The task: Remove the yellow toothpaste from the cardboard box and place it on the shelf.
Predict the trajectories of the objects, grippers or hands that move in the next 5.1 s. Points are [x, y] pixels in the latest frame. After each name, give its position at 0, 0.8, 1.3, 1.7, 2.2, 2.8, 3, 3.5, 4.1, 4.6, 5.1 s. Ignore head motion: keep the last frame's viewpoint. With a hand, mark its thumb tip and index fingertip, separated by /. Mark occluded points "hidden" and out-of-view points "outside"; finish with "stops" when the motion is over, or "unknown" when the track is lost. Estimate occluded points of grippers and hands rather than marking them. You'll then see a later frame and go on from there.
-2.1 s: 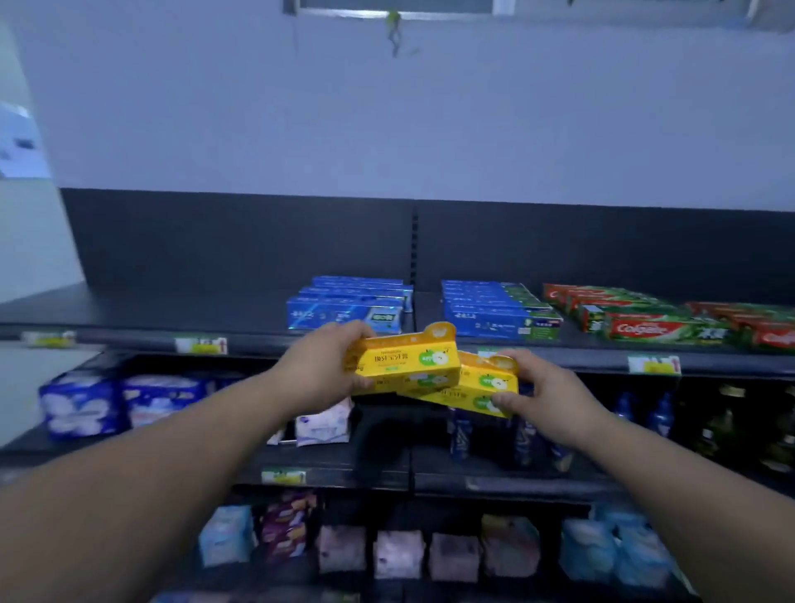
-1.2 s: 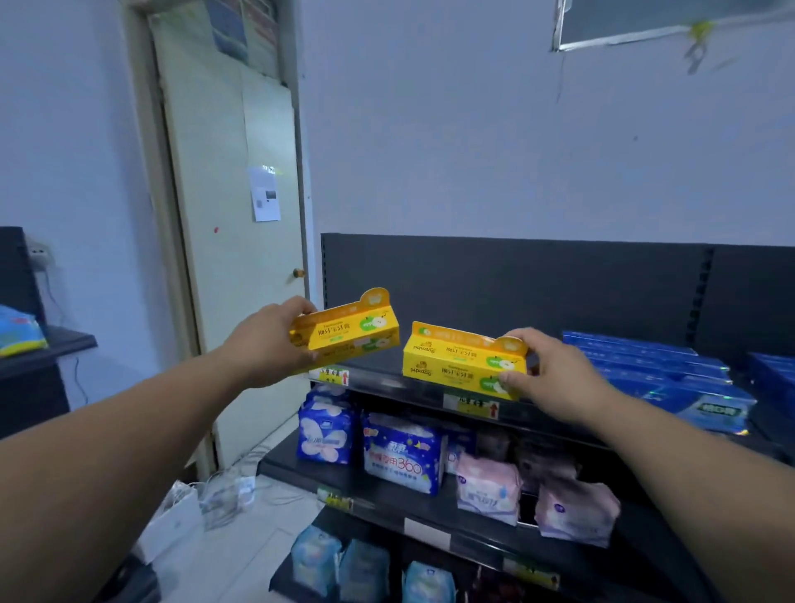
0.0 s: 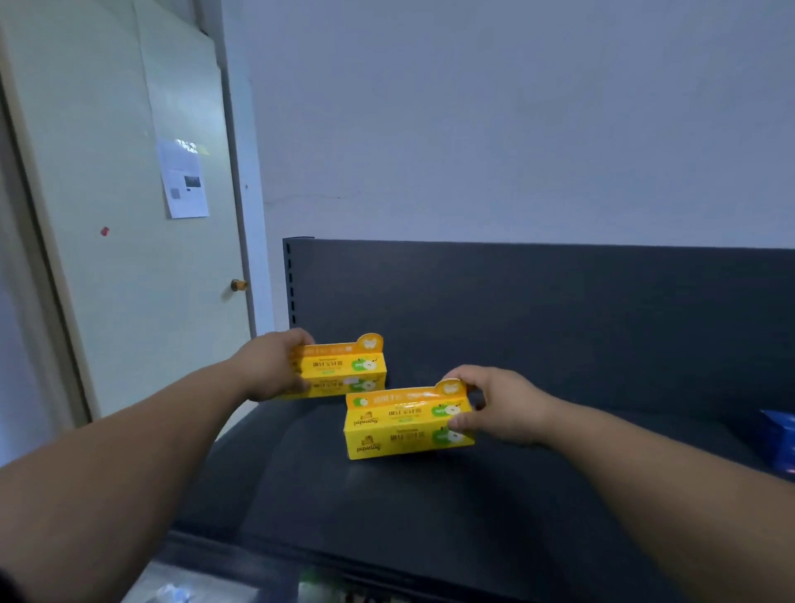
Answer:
yellow toothpaste box with green apple: [333, 369] [332, 353] stops
yellow toothpaste box with green apple: [409, 421] [331, 390] [318, 373] stops
left hand: [309, 385]/[314, 349] [291, 333]/[308, 322] [437, 339]/[431, 287] outside unknown
right hand: [449, 423]/[438, 392] [346, 396]/[353, 362] [470, 361]/[505, 306] outside unknown

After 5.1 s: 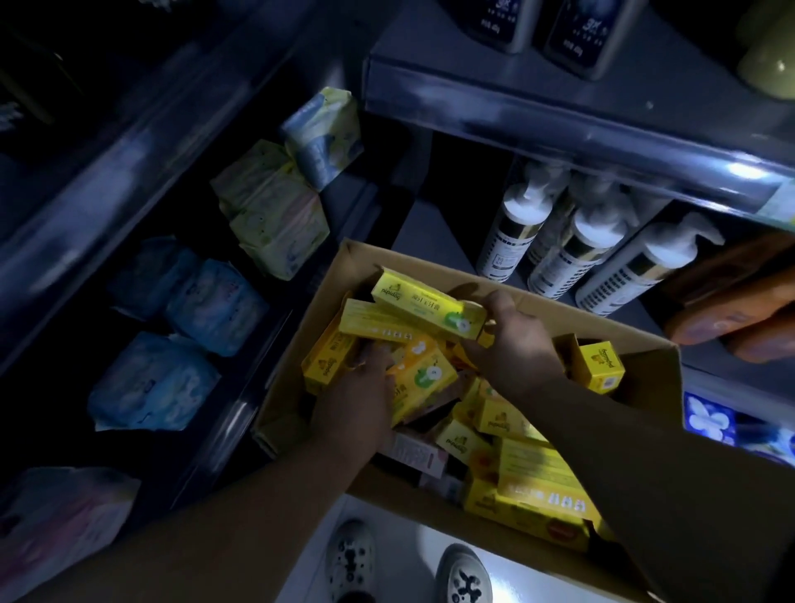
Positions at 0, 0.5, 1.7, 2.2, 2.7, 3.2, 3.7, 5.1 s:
yellow toothpaste box with green apple: [412, 384] [388, 306] hidden hidden hidden hidden hidden hidden
light yellow toothpaste box with green apple: [429, 306] [483, 199] hidden hidden hidden hidden hidden hidden
left hand: [393, 366]/[391, 346] [371, 277]/[393, 253] unknown
right hand: [463, 341]/[478, 306] [519, 278]/[567, 237] unknown

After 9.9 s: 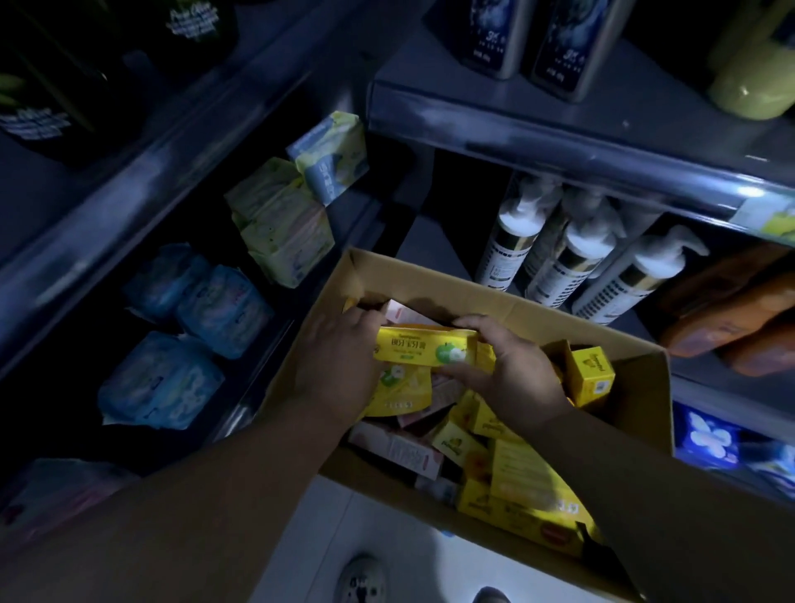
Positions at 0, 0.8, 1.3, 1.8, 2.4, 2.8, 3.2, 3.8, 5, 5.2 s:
yellow toothpaste box with green apple: [383, 378] [388, 362] [396, 266] hidden hidden hidden hidden hidden hidden hidden
light yellow toothpaste box with green apple: [425, 347] [471, 347] [527, 244] hidden hidden hidden hidden hidden hidden hidden
left hand: [388, 346]/[388, 310] [394, 384]/[385, 350] [408, 303]/[402, 194] unknown
right hand: [448, 362]/[451, 326] [502, 373]/[513, 335] [572, 292]/[592, 226] unknown

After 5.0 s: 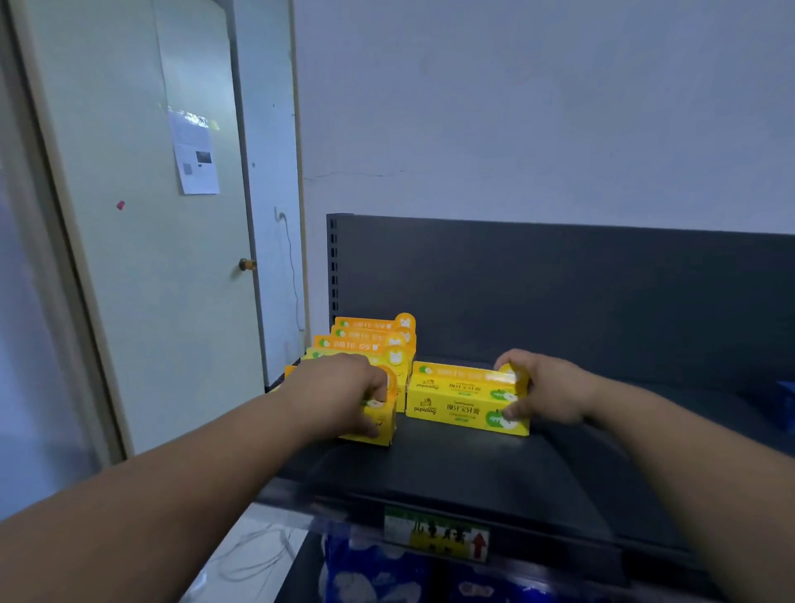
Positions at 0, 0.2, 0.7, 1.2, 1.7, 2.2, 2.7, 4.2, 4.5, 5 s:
yellow toothpaste box with green apple: [348, 405] [343, 405] [346, 415] [391, 448] stops
light yellow toothpaste box with green apple: [467, 398] [467, 408] [459, 422] [467, 428] stops
left hand: [382, 426]/[382, 394] [378, 427]/[378, 395] [387, 408]/[380, 386] outside unknown
right hand: [505, 417]/[496, 376] [510, 429]/[495, 385] [511, 454]/[504, 365] outside unknown

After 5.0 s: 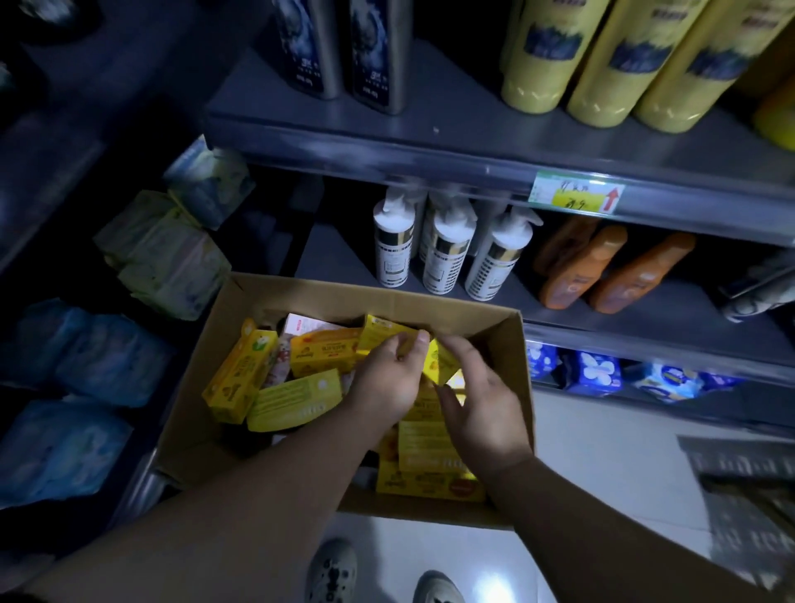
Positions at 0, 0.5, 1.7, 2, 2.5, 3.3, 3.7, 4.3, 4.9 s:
yellow toothpaste box with green apple: [435, 359] [385, 380] [306, 374] [291, 361] [35, 320] hidden hidden hidden hidden
yellow toothpaste box with red logo: [391, 336] [391, 336] [411, 358] [387, 345] [251, 216] hidden hidden hidden hidden
left hand: [432, 327]/[415, 334] [376, 392]/[361, 350] [291, 398]/[283, 350] [275, 397]/[270, 342] [58, 409]/[1, 343] unknown
right hand: [442, 393]/[438, 336] [439, 409]/[431, 364] [381, 352]/[373, 324] [403, 348]/[380, 298] [313, 301]/[284, 249] unknown

